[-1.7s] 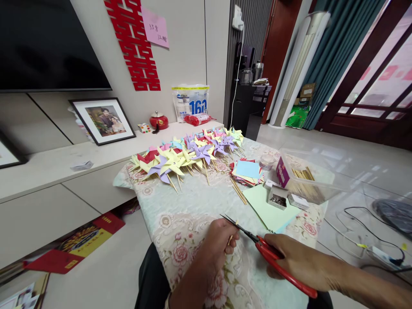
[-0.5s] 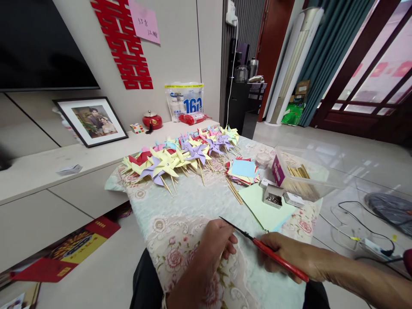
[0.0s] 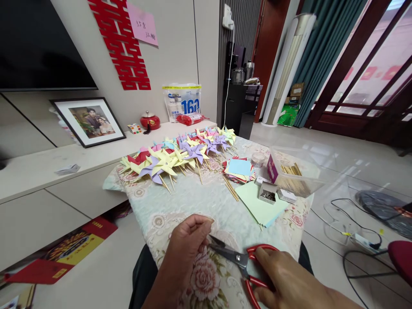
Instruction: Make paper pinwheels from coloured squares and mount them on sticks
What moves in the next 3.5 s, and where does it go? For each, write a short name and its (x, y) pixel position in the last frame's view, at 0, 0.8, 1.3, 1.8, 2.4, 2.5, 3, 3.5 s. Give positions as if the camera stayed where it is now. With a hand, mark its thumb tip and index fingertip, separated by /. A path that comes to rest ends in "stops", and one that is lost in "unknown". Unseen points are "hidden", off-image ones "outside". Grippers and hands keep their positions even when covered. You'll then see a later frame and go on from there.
red-handled scissors: (243, 261) (247, 272) stops
thin wooden stick: (210, 222) hidden hidden (189, 224) stops
left hand: (212, 223)/(211, 228) (207, 214)/(209, 216) (209, 203)/(214, 203) (246, 233)/(243, 244) (239, 224)/(243, 235) (239, 219)/(241, 227) (235, 209)/(232, 207) (230, 206)/(227, 205)
right hand: (261, 288)/(260, 280) (263, 230)/(268, 236) (263, 231)/(260, 233) (240, 229)/(245, 239) (234, 223)/(239, 230) (236, 220)/(240, 225) (259, 156)/(257, 160) (259, 145)/(261, 142)

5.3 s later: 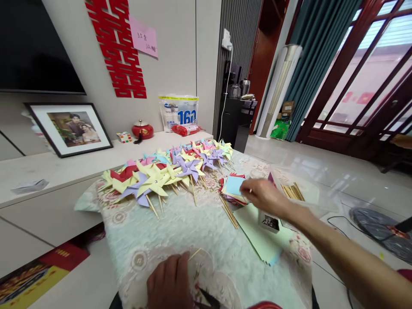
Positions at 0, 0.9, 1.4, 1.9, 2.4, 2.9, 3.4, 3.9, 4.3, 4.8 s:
red-handled scissors: (222, 306) (222, 306) outside (254, 297) (261, 252) (254, 251) stops
thin wooden stick: (192, 256) (230, 274) (194, 246) (189, 247) (187, 252) (186, 257) stops
light blue paper square: (234, 185) (234, 185) (234, 185) (234, 185) (234, 185) (234, 185) (236, 186) (237, 182) (240, 183) (222, 186)
left hand: (182, 274)/(186, 256) (230, 295)/(229, 295) (200, 257)/(196, 251) (183, 258)/(184, 245) (200, 251)/(206, 252) (221, 230)/(226, 224) (225, 229)/(228, 225) (218, 232)/(224, 225) (220, 234)/(228, 227) (215, 247)/(220, 230)
right hand: (245, 191)/(243, 197) (233, 253)/(230, 257) outside (279, 306)/(270, 304) (276, 247)/(270, 250) (248, 204)/(236, 202) (245, 205)/(235, 198) (248, 201)/(238, 189) (250, 203)/(242, 195) (235, 201)/(229, 190)

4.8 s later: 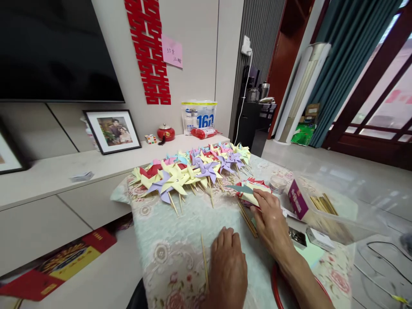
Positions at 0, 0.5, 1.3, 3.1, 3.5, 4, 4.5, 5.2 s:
light blue paper square: (241, 189) (212, 213) (223, 228) (232, 235) (227, 237) (216, 229) (216, 225) (217, 223)
left hand: (233, 252)/(238, 235) (220, 223)/(226, 223) (224, 231)/(221, 219) (225, 229)/(228, 226) (233, 236)/(230, 228) (224, 229)/(220, 225) stops
right hand: (256, 206)/(249, 193) (233, 232)/(222, 220) (242, 222)/(242, 208) (240, 232)/(237, 211) (236, 233)/(235, 212) (233, 237)/(228, 230) (227, 248)/(215, 251) (226, 246)/(221, 251)

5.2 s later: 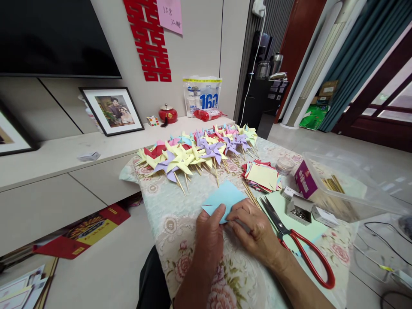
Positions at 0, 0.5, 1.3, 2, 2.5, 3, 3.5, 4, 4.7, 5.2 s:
light blue paper square: (223, 200) (223, 203) (220, 202) (224, 203) (225, 204) (224, 205) (232, 213) (234, 229) (239, 226) (240, 214)
left hand: (228, 205)/(224, 202) (225, 204)/(221, 202) (222, 204)/(219, 201) (228, 207)/(227, 210) (232, 211)/(230, 212) (233, 212)/(231, 215) (232, 219)/(231, 218) (222, 231)/(224, 226) (233, 227)/(238, 218) (236, 205)/(229, 201)
right hand: (233, 220)/(227, 224) (236, 216)/(230, 215) (235, 219)/(231, 222) (238, 214)/(236, 223) (240, 213)/(239, 222) (240, 213)/(239, 222) (251, 203)/(253, 183) (240, 220)/(234, 190) (238, 231)/(234, 188) (242, 220)/(243, 182)

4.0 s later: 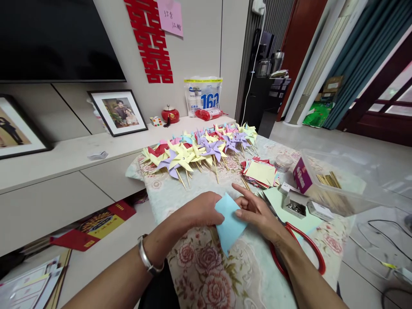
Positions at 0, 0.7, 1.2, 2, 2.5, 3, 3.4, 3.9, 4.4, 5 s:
light blue paper square: (230, 220) (235, 217) (236, 207) (230, 203) (219, 195) (221, 196) stops
left hand: (219, 221)/(221, 217) (230, 218)/(233, 209) (232, 198)/(226, 195) (230, 202)/(223, 206) (221, 197)/(214, 203) (224, 199)/(219, 205) (227, 202)/(224, 204) stops
right hand: (235, 211)/(232, 185) (234, 221)/(232, 183) (238, 211)/(240, 178) (240, 203)/(241, 180) (235, 213)/(225, 214) (231, 213)/(230, 218) (235, 208)/(234, 214) stops

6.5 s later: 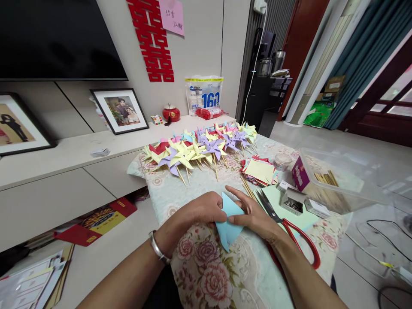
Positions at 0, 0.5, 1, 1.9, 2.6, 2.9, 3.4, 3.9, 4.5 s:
light blue paper square: (230, 220) (232, 219) (234, 206) (220, 196) (220, 194) (224, 195) (227, 197) stops
left hand: (223, 221)/(221, 221) (224, 220)/(222, 217) (233, 204)/(231, 208) (221, 193)/(213, 202) (221, 194)/(217, 201) (225, 197)/(223, 200) (228, 200)/(222, 204) stops
right hand: (230, 220)/(225, 187) (233, 222)/(225, 187) (236, 208)/(235, 180) (236, 204)/(229, 199) (230, 209)/(226, 212) (233, 206)/(231, 210) (234, 203)/(233, 209) stops

